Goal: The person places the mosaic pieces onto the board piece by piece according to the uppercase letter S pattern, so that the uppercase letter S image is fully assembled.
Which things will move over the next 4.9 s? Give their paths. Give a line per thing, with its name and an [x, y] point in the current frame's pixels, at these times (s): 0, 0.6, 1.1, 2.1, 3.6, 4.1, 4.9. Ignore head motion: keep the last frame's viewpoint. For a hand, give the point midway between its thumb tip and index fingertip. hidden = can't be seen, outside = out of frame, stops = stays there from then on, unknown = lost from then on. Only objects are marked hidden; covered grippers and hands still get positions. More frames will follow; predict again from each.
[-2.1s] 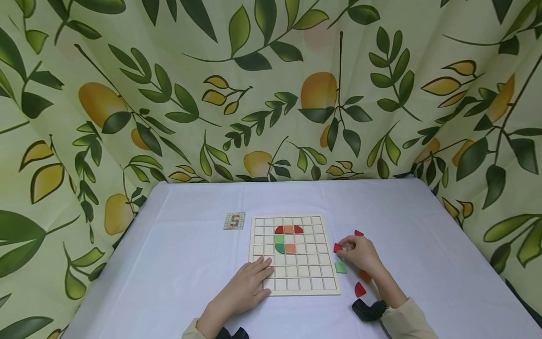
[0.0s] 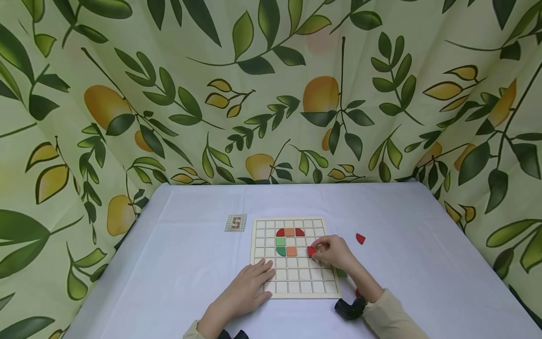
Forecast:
right hand: [315, 255] [307, 256] [304, 256] [306, 255] [330, 262] [338, 267] [347, 274]

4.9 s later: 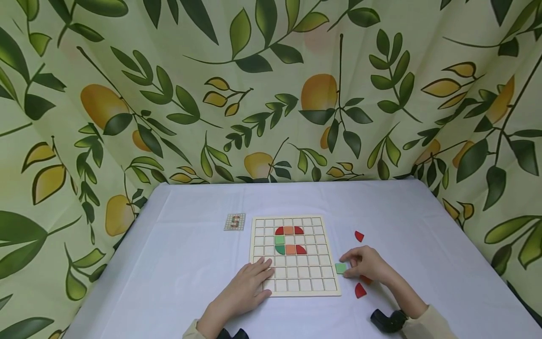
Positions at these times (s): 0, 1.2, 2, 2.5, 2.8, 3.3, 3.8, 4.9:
light green square tile: [341, 268] [338, 263] [330, 262] [324, 261] [321, 260] [313, 259] [308, 258] [303, 259]
right hand: [346, 272] [344, 269] [336, 267] [330, 266] [326, 266] [319, 263] [313, 263] [307, 264]

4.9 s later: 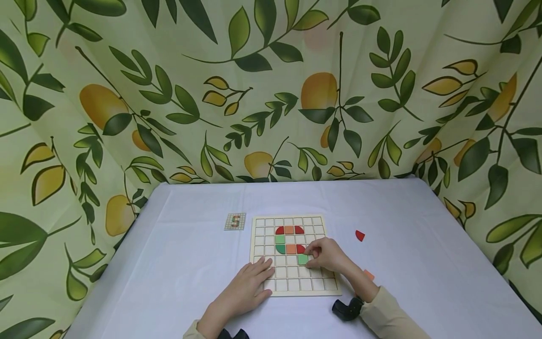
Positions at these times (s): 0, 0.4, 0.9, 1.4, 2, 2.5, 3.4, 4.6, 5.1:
red quarter-circle tile: [360, 290] [360, 290] [360, 290] [360, 290] [360, 290] [360, 290] [360, 290] [353, 284] [347, 277]
right hand: [308, 264] [308, 263] [314, 262] [325, 263] [338, 265] [347, 274] [361, 293] [357, 290] [350, 283]

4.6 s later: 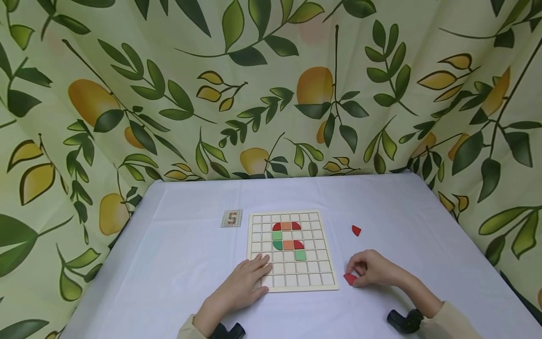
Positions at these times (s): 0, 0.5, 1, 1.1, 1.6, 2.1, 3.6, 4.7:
red quarter-circle tile: [350, 279] [343, 272] [331, 267] [329, 267] [323, 267] [321, 265] [321, 262] [305, 266]
right hand: [354, 285] [347, 278] [336, 272] [333, 271] [326, 272] [324, 271] [323, 270] [306, 273]

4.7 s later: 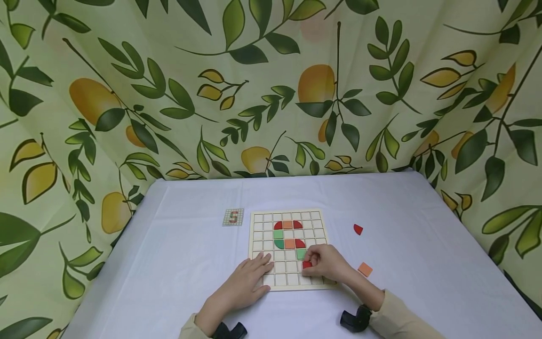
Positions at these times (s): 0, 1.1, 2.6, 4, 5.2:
orange square tile: [365, 269] [365, 269] hidden [365, 269] [343, 258]
right hand: [307, 272] [303, 271] [333, 269] [371, 271] [351, 262]

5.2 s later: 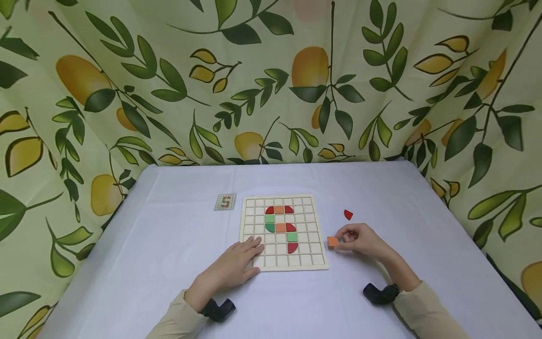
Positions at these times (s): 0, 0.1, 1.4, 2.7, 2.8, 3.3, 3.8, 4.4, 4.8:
orange square tile: [333, 242] [326, 242] [285, 245] [282, 249] stops
right hand: [340, 247] [334, 246] [290, 250] [289, 252] [292, 250] [318, 235] [341, 223] [354, 219] [355, 220]

